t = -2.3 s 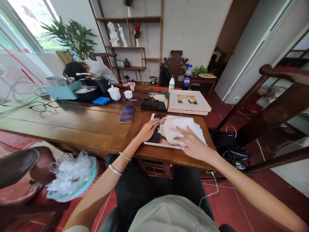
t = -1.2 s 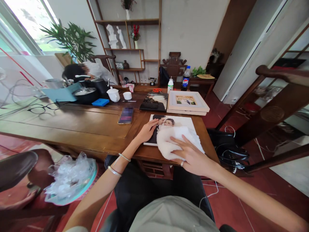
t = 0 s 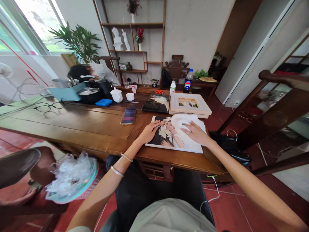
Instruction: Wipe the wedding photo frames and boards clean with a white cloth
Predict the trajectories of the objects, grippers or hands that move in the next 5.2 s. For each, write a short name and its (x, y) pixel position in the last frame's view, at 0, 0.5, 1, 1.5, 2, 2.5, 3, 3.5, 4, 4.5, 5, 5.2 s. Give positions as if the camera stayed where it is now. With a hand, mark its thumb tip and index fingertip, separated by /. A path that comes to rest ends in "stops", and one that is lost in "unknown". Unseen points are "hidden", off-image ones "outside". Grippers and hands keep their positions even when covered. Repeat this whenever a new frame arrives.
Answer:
white cloth: (185, 124) (181, 130) (181, 132) (182, 124) (177, 139) (179, 121) (167, 141) (187, 121) (178, 140) (183, 123) (181, 132) (185, 120)
right hand: (182, 129)/(179, 126) (181, 139)/(176, 135) (179, 144)/(173, 143) (180, 132)/(176, 127) (187, 159)/(173, 155) (178, 130)/(169, 126) (175, 160)/(163, 158) (187, 128)/(182, 125) (187, 158)/(178, 158) (183, 133)/(177, 131) (186, 146)/(178, 146) (183, 128)/(179, 125)

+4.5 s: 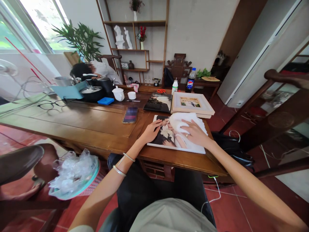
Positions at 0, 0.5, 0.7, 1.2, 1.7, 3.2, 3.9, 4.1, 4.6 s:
white cloth: (185, 123) (183, 132) (187, 120) (180, 143) (187, 124) (184, 120) (181, 128) (186, 120) (178, 135)
right hand: (185, 133)/(179, 131) (188, 146)/(180, 146) (185, 128)/(181, 125) (189, 163)/(178, 162) (186, 132)/(180, 130) (179, 127)/(176, 123) (178, 140)/(174, 137) (181, 128)/(179, 124) (180, 151)/(170, 147)

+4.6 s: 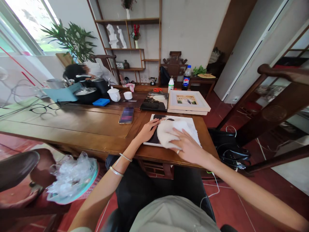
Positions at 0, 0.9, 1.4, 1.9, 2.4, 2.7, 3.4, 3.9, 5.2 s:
white cloth: (175, 133) (168, 138) (183, 119) (164, 114) (181, 132) (178, 133) (178, 140) (181, 119) (178, 140)
right hand: (177, 149)/(167, 145) (175, 155)/(168, 155) (179, 122)/(176, 120) (160, 116)/(158, 114) (182, 146)/(173, 145) (178, 149)/(171, 147) (184, 158)/(172, 154) (179, 125)/(175, 122) (181, 157)/(170, 152)

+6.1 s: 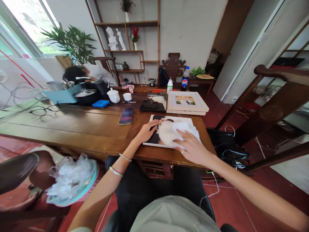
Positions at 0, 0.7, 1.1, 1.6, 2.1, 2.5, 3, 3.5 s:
white cloth: (176, 133) (173, 136) (175, 119) (167, 139) (179, 120) (167, 116) (182, 120) (178, 136)
left hand: (158, 127)/(161, 123) (157, 126)/(161, 123) (157, 126)/(161, 122) (157, 123)/(160, 121) (157, 127)/(161, 123) (157, 126)/(161, 123) (154, 122)/(158, 118) (151, 121)/(148, 115)
right hand: (178, 147)/(171, 143) (171, 152)/(163, 148) (169, 127)/(164, 124) (171, 157)/(161, 156) (173, 121)/(170, 120) (164, 119)/(162, 118) (174, 124)/(171, 122) (179, 151)/(172, 149)

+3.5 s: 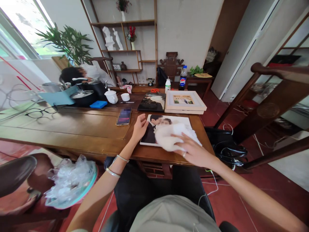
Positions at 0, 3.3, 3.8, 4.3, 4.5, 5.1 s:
white cloth: (175, 136) (187, 130) (187, 130) (188, 115) (180, 123) (183, 114)
left hand: (148, 121)/(145, 115) (155, 132)/(149, 128) (154, 133)/(147, 128) (152, 128)/(155, 125) stops
right hand: (176, 151)/(170, 149) (191, 143)/(181, 139) (191, 143)/(181, 139) (193, 131)/(185, 127) (184, 132)/(175, 128) (189, 127)/(181, 122)

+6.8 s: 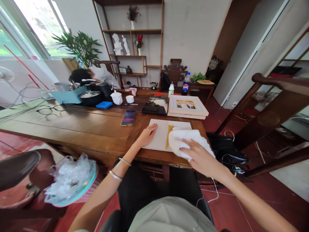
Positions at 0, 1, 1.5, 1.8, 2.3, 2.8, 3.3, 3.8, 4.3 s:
white cloth: (186, 142) (177, 137) (173, 138) (173, 131) (166, 151) (166, 121) (174, 121) (188, 147) (187, 125)
right hand: (192, 157)/(179, 150) (179, 153)/(167, 146) (167, 151)/(161, 146) (168, 143)/(161, 137) (157, 169)/(150, 162) (162, 123)/(161, 122) (171, 125)/(168, 122) (202, 162)/(185, 159) (184, 133)/(181, 129)

